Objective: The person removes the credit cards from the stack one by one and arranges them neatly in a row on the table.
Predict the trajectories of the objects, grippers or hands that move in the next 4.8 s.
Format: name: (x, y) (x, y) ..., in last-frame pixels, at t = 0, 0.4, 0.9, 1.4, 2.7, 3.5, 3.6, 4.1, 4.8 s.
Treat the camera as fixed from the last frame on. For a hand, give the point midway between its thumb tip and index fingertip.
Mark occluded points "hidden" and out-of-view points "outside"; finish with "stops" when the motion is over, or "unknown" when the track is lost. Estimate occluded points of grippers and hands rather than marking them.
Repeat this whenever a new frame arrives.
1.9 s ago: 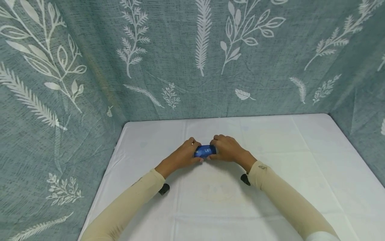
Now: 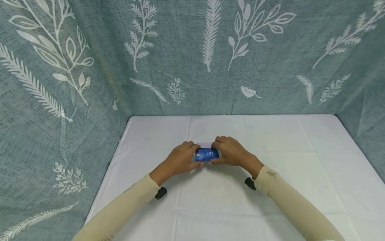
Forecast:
blue VIP card: (207, 155) (205, 156) (204, 157) (203, 158) (203, 160) (200, 163) (199, 163) (198, 163) (196, 167)
left hand: (194, 155) (191, 157) (190, 159) (189, 159) (188, 162) (185, 163) (185, 163) (183, 163) (181, 167)
right hand: (203, 155) (201, 156) (200, 157) (200, 157) (201, 160) (200, 162) (200, 162) (199, 162) (197, 166)

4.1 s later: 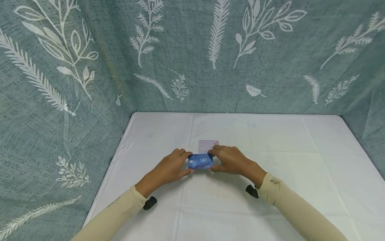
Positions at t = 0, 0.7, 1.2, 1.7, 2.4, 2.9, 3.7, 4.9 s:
blue VIP card: (200, 161) (198, 165) (197, 165) (195, 166) (192, 169) (191, 169) (187, 169) (184, 170)
left hand: (185, 161) (183, 165) (182, 165) (179, 166) (177, 168) (176, 168) (172, 168) (170, 169)
right hand: (201, 160) (199, 164) (198, 165) (195, 166) (192, 168) (191, 169) (187, 169) (184, 169)

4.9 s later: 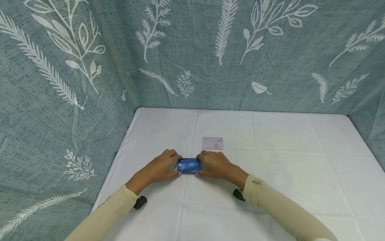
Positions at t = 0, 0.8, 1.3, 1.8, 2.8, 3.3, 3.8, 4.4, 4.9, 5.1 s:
blue VIP card: (189, 165) (187, 166) (186, 165) (184, 165) (182, 165) stops
right hand: (189, 165) (187, 165) (186, 165) (185, 165) (183, 165) stops

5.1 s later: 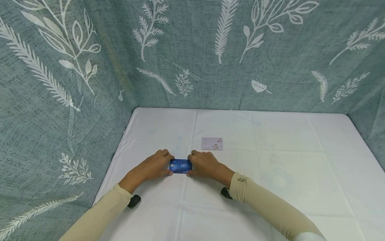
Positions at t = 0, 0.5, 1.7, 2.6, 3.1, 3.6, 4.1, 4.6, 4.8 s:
left hand: (167, 165) (168, 164) (188, 150) (193, 144) (197, 143) stops
right hand: (180, 166) (182, 165) (210, 150) (210, 145) stops

